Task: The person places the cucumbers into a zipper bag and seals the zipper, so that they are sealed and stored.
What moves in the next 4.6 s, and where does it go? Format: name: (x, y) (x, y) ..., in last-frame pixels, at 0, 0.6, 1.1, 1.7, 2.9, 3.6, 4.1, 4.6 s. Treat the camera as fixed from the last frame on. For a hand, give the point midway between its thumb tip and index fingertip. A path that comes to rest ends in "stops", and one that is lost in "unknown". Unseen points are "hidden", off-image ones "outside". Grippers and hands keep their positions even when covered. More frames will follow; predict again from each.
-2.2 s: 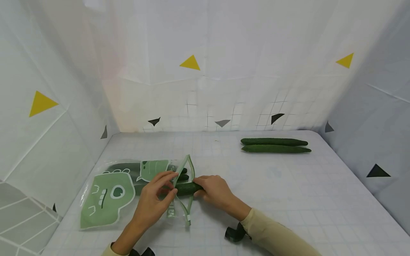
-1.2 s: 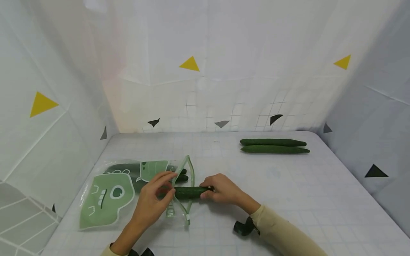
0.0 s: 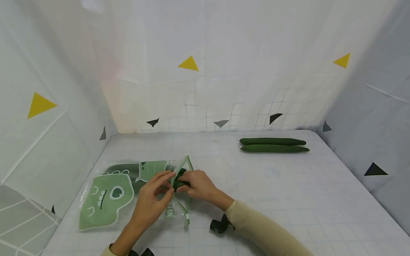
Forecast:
green cucumber: (274, 149) (274, 149) (274, 149) (274, 148) (273, 153) (271, 149) (265, 147) (257, 150)
right hand: (180, 187) (180, 185) (208, 175) (271, 149) (300, 157) (298, 153) (292, 151) (285, 154)

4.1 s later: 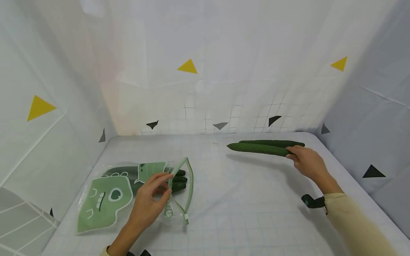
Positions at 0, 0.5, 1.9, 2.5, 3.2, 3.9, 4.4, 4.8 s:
green cucumber: (263, 149) (255, 152) (230, 168) (218, 174) (204, 184) (191, 191) (183, 197) (190, 200)
right hand: (291, 153) (284, 156) (261, 169) (250, 174) (237, 183) (222, 190) (215, 196) (219, 201)

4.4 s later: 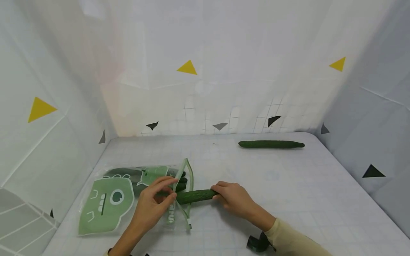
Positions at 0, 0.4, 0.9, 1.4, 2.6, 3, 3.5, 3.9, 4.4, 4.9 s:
green cucumber: (184, 198) (191, 201) (191, 203) (183, 197) (160, 195) (152, 196) (147, 198) (147, 200) stops
right hand: (215, 196) (219, 202) (224, 207) (214, 200) (187, 195) (180, 196) (178, 196) (183, 200) (184, 199) (195, 189)

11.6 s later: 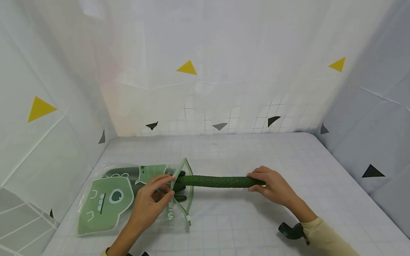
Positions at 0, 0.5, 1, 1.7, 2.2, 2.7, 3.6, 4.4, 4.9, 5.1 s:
green cucumber: (222, 182) (213, 186) (205, 189) (196, 193) (191, 196) (185, 199) (171, 205) (176, 208) (169, 203) (161, 203)
right hand: (252, 183) (243, 186) (236, 189) (226, 193) (220, 196) (215, 198) (200, 204) (210, 206) (199, 203) (190, 202)

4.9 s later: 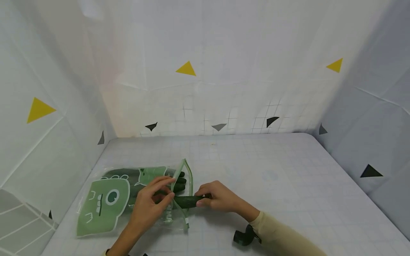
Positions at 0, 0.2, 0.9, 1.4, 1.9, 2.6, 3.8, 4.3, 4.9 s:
green cucumber: (168, 203) (161, 203) (148, 205) hidden hidden hidden hidden hidden hidden
left hand: (180, 187) (180, 186) (179, 186) (181, 188) (187, 202) (187, 203) (187, 206) (187, 232) (189, 230)
right hand: (198, 203) (190, 203) (179, 204) (192, 177) (190, 166) (191, 192) (194, 221) (191, 221) (192, 219)

